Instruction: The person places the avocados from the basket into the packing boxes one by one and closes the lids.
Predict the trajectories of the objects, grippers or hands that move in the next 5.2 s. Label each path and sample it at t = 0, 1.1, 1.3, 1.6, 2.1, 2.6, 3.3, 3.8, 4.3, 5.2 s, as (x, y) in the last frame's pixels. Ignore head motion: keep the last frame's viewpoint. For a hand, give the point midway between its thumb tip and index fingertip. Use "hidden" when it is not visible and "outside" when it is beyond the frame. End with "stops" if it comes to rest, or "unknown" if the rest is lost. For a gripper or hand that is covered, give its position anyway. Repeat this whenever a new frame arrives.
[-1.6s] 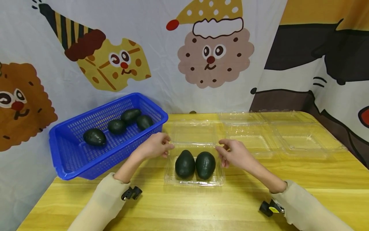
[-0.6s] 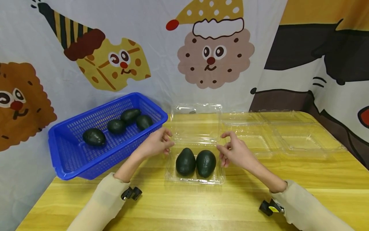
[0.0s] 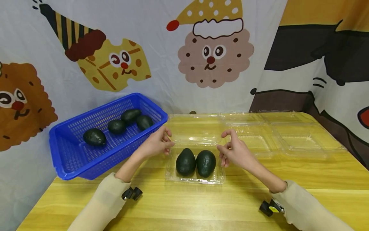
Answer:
clear plastic box with two avocados: (195, 155) (195, 161) (195, 161) (195, 161) (195, 161) (196, 153) (196, 142) (196, 141) stops
left hand: (173, 141) (170, 142) (171, 142) (171, 148) (169, 156) (171, 153) (172, 144) (174, 153) stops
right hand: (220, 143) (223, 146) (223, 147) (222, 147) (224, 161) (221, 154) (222, 144) (220, 151) (217, 153) (217, 153)

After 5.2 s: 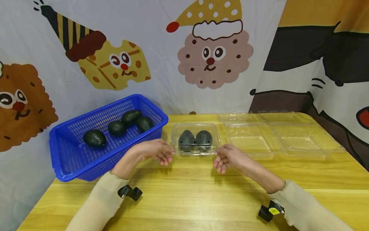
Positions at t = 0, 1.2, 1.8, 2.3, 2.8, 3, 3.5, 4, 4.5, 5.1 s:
clear plastic box with two avocados: (195, 139) (195, 139) (194, 138) (194, 135) (194, 132) (193, 131) (192, 127) (191, 124) (190, 123) (191, 120)
left hand: (174, 154) (174, 153) (174, 154) (174, 152) (174, 147) (175, 144) (174, 138) (173, 134) (173, 133) (176, 131)
right hand: (217, 153) (217, 153) (216, 151) (215, 147) (214, 144) (213, 141) (211, 137) (208, 133) (208, 129) (206, 129)

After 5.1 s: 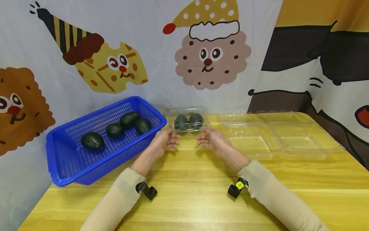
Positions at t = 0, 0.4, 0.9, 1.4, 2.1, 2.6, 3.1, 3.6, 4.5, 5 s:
left hand: (175, 132) (177, 131) (181, 133) (184, 135) (195, 139) (203, 140) (214, 138) (224, 138) (232, 142) (230, 145)
right hand: (205, 130) (201, 133) (204, 130) (208, 126) (218, 125) (225, 123) (234, 122) (241, 122) (254, 120) (263, 123)

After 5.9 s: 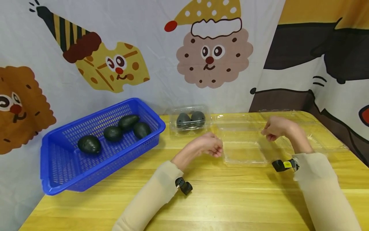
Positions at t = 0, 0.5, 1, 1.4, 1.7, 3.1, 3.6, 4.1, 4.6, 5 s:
empty clear plastic clamshell box: (242, 138) (241, 139) (242, 142) (240, 145) (241, 148) (240, 159) (239, 163) (234, 167) (225, 168) (215, 168)
left hand: (224, 149) (222, 149) (221, 151) (219, 153) (218, 155) (217, 169) (215, 175) (211, 180) (202, 182) (192, 181)
right hand: (266, 136) (265, 137) (264, 139) (262, 142) (263, 145) (266, 156) (265, 159) (262, 163) (252, 163) (242, 162)

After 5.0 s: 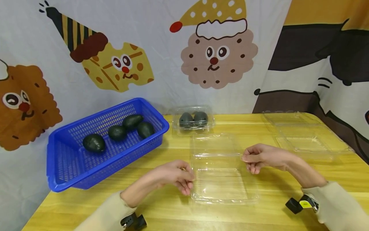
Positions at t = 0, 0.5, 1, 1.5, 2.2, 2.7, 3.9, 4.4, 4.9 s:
empty clear plastic clamshell box: (219, 167) (212, 167) (208, 167) stops
left hand: (195, 181) (187, 180) (181, 180) (180, 177) (174, 155) (165, 139) (152, 119) (152, 120) (152, 124)
right hand: (245, 163) (237, 162) (234, 163) stops

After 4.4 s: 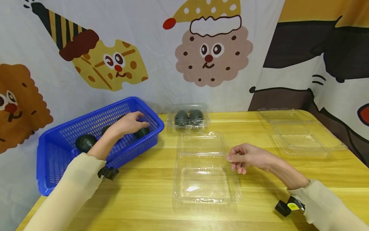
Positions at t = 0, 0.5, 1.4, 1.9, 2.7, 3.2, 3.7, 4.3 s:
dark green avocado: (142, 132) (140, 132) (142, 134) (142, 133) (144, 131) (142, 125) (143, 122) (143, 119)
left hand: (147, 120) (146, 124) (144, 132) unknown

